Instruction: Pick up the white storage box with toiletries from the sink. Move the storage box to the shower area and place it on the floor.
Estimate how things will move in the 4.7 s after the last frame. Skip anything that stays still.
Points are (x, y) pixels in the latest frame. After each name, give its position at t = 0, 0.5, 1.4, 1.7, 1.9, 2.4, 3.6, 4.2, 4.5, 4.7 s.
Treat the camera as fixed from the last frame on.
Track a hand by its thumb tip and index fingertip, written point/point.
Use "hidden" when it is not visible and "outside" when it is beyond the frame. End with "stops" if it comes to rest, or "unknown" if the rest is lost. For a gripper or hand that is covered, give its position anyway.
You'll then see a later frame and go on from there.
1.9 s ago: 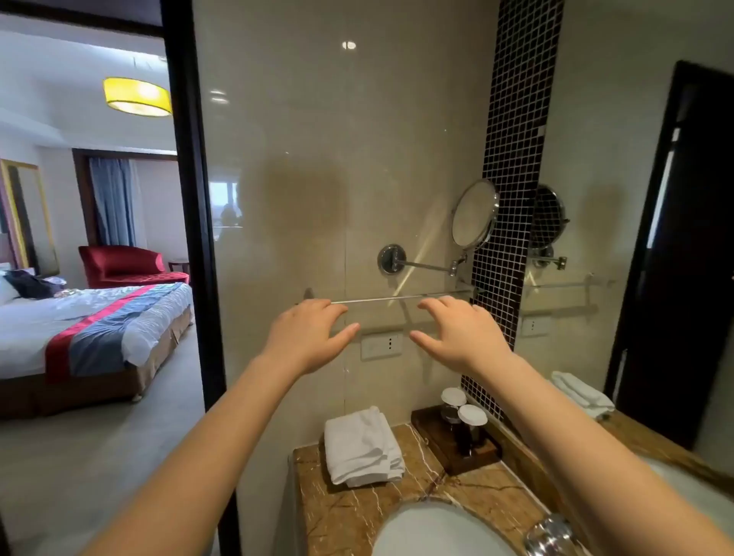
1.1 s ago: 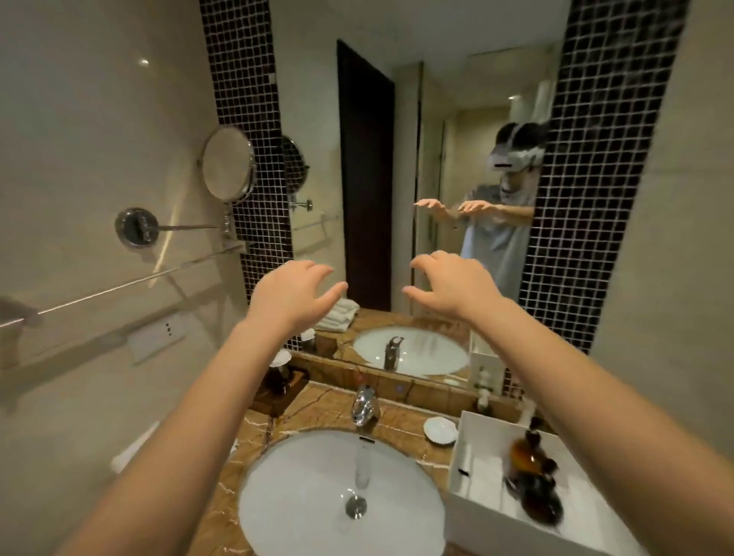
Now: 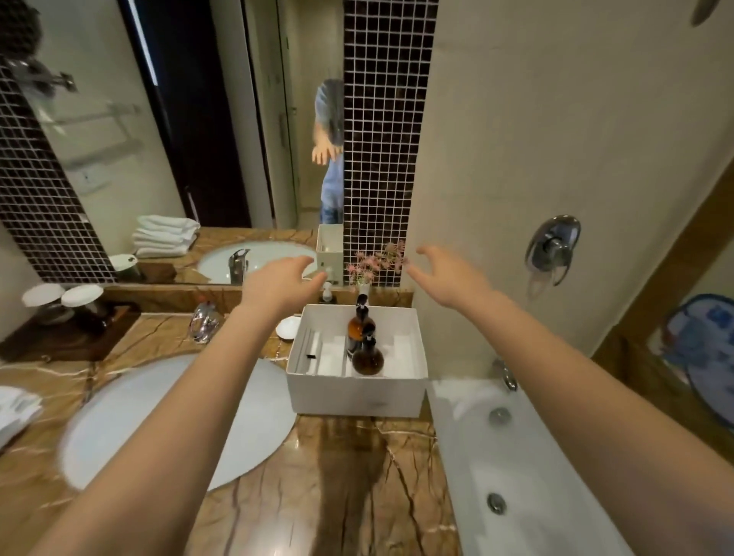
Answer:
white storage box: (358, 361) (358, 361) (359, 357) (358, 357) (358, 337) (376, 239) (710, 325) hidden hidden hidden
amber pump bottle with black label: (360, 332) (360, 332) (360, 332) (358, 333) (359, 310) (376, 209) outside hidden hidden hidden
amber pump bottle with white label: (368, 360) (368, 360) (368, 360) (366, 358) (367, 340) (390, 232) outside hidden hidden hidden
left hand: (325, 268)/(311, 254) (312, 316)/(293, 311) (298, 344)/(297, 345) (295, 341)/(296, 344) (290, 321)/(292, 325) (284, 218)/(281, 219) (518, 212)/(528, 209) outside unknown
right hand: (405, 261)/(417, 246) (406, 315)/(420, 310) (423, 349)/(425, 349) (426, 345)/(426, 347) (431, 325)/(432, 326) (474, 222)/(475, 221) outside unknown

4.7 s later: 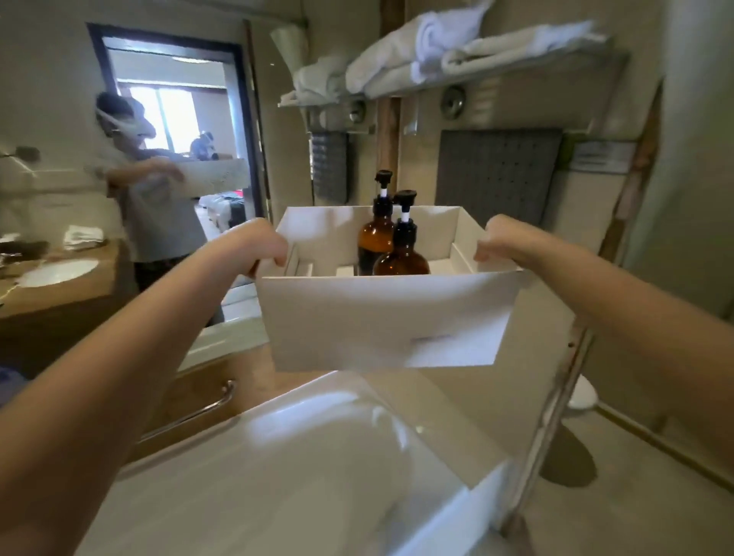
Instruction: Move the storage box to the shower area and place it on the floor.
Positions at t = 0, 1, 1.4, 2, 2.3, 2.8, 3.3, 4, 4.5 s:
white storage box: (387, 288) outside outside outside outside outside outside outside outside
amber pump bottle with black label: (376, 243) outside outside outside outside outside outside outside outside
amber pump bottle with white label: (400, 265) outside outside outside outside outside outside outside outside
left hand: (281, 264)/(276, 257) (615, 288)/(615, 279) (702, 292)/(699, 282) outside outside outside outside outside outside
right hand: (474, 258)/(478, 253) outside outside outside outside outside outside outside outside

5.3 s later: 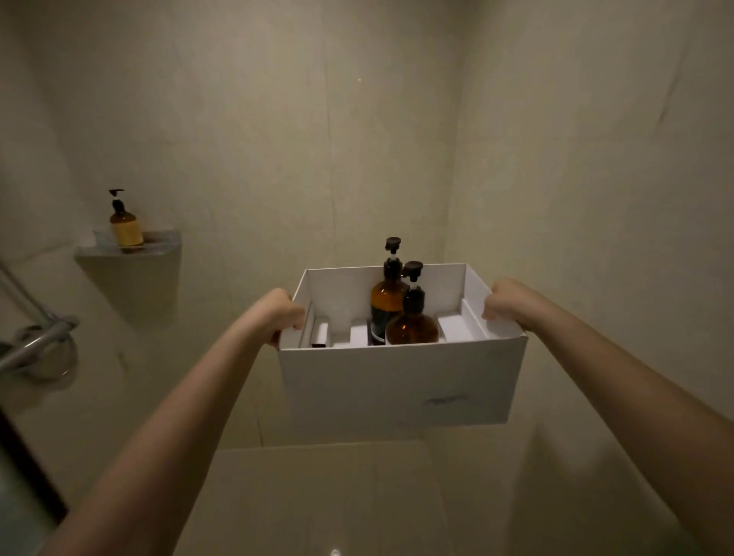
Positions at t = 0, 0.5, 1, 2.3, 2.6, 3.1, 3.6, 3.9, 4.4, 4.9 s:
white storage box: (399, 349) (372, 306) (329, 260) (192, 258) (167, 278) (132, 293) (127, 338) (138, 379) (166, 443) (190, 499)
amber pump bottle with black label: (388, 305) (365, 274) (320, 236) (172, 239) (141, 259) (103, 276) (101, 329) (114, 373) (146, 441) (173, 498)
amber pump bottle with white label: (412, 330) (382, 291) (336, 248) (192, 248) (164, 267) (133, 285) (139, 337) (154, 378) (181, 440) (203, 494)
left hand: (291, 326)/(296, 325) (292, 290)/(295, 287) (263, 252)/(264, 251) (137, 266)/(130, 266) (111, 292)/(95, 298) (63, 314)/(61, 312) (74, 378)/(71, 382) (93, 425)/(92, 429) (134, 495)/(134, 499) (167, 551)/(168, 552)
right hand: (487, 316)/(489, 311) (437, 283)/(440, 280) (378, 238)/(380, 237) (212, 227)/(206, 228) (183, 244)/(177, 245) (151, 260)/(147, 262) (149, 304)/(147, 308) (161, 345)/(161, 348) (184, 406)/(187, 409) (203, 460)/(206, 462)

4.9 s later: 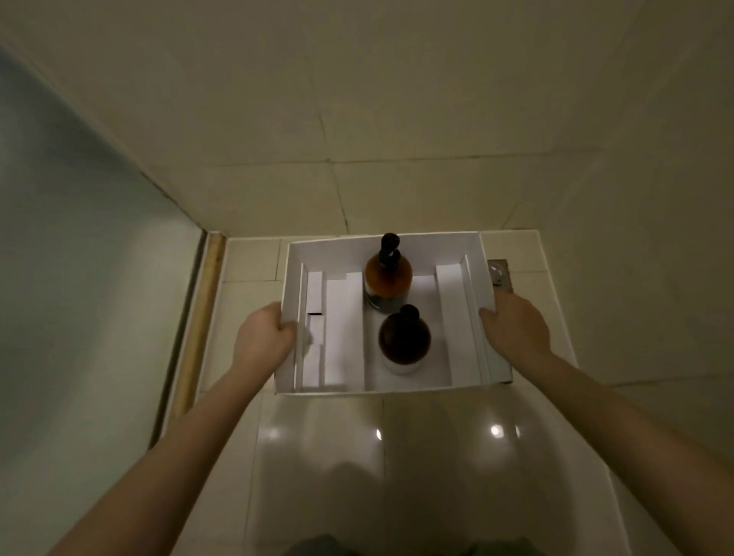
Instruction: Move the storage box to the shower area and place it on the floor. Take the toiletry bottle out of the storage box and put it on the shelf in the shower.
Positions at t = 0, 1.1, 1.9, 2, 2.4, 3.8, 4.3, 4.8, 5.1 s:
white storage box: (391, 315) (384, 373) (381, 360) stops
amber pump bottle with black label: (388, 279) (385, 340) (386, 339) (387, 339) (384, 347) (324, 314) (312, 213) hidden hidden
amber pump bottle with white label: (405, 340) (397, 386) (395, 386) (395, 387) (407, 388) (428, 312) (447, 219) hidden hidden
left hand: (288, 321)/(287, 325) (316, 372)/(318, 374) (392, 361)/(386, 325) (391, 359)/(384, 324) (390, 363)/(386, 336) (334, 322)/(310, 291) (324, 229)/(291, 175) unknown
right hand: (486, 303)/(489, 309) (454, 365)/(457, 374) (394, 407)/(384, 367) (393, 406)/(384, 367) (401, 406)/(395, 370) (422, 325)/(430, 283) (442, 240)/(447, 178) unknown

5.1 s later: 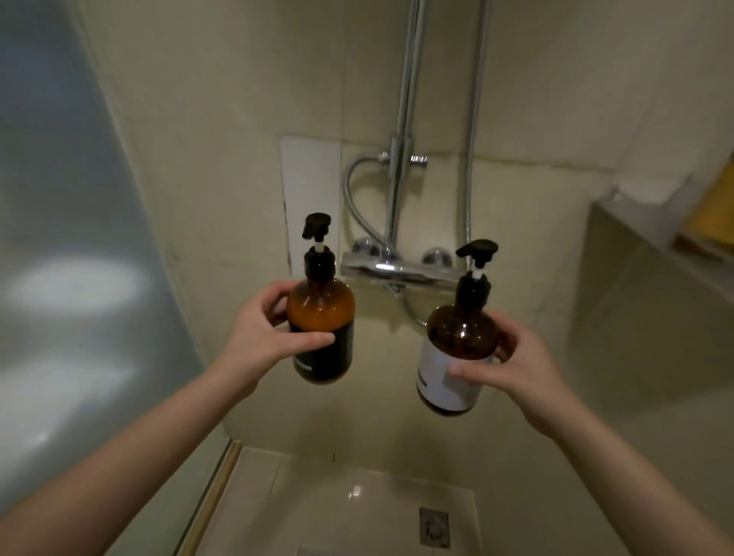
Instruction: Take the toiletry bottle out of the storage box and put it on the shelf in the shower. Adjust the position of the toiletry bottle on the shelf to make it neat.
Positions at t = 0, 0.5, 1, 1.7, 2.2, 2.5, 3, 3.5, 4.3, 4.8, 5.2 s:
amber pump bottle with black label: (321, 327) (263, 141) outside outside outside outside (698, 6) (696, 37) outside stops
amber pump bottle with white label: (456, 359) (607, 149) outside outside outside outside outside outside outside outside outside
amber pump bottle with yellow label: (713, 218) (713, 218) (713, 218) (713, 218) (713, 218) (713, 218) (713, 218) (713, 218) (713, 218) outside outside
left hand: (333, 336)/(315, 287) (267, 117)/(260, 71) (397, 7)/outside outside/(675, 10) outside/(703, 51) (715, 105)/(692, 81) (722, 147)/(696, 128) (717, 171)/(691, 150) (731, 129)/outside outside outside
right hand: (445, 377)/(453, 316) (626, 138)/(575, 87) outside/(707, 79) outside outside outside outside outside outside outside outside

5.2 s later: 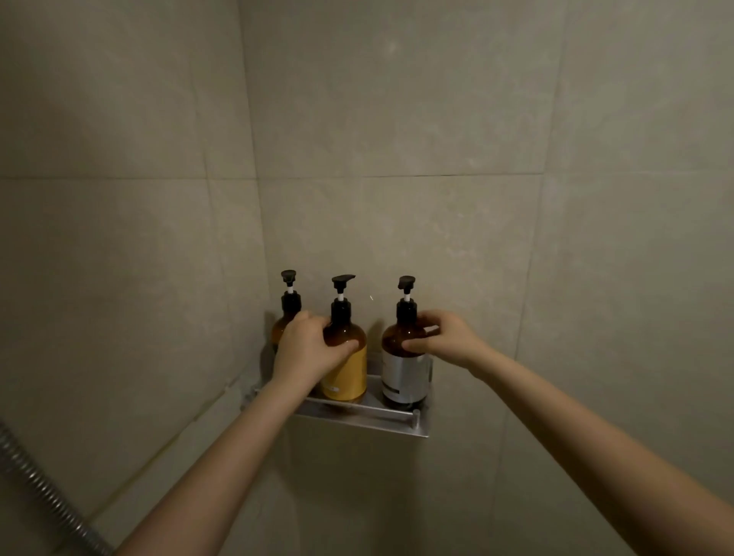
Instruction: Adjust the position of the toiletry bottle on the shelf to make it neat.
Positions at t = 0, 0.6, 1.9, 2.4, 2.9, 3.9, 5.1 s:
amber pump bottle with black label: (286, 335) (286, 335) (286, 335) (286, 335) (286, 335) (290, 349) (288, 339)
left hand: (357, 339)/(338, 331) (355, 339)/(338, 327) (353, 335)/(339, 319) (349, 336)/(338, 318) (349, 330)/(334, 315) (302, 324)/(287, 318) (336, 336)/(315, 305)

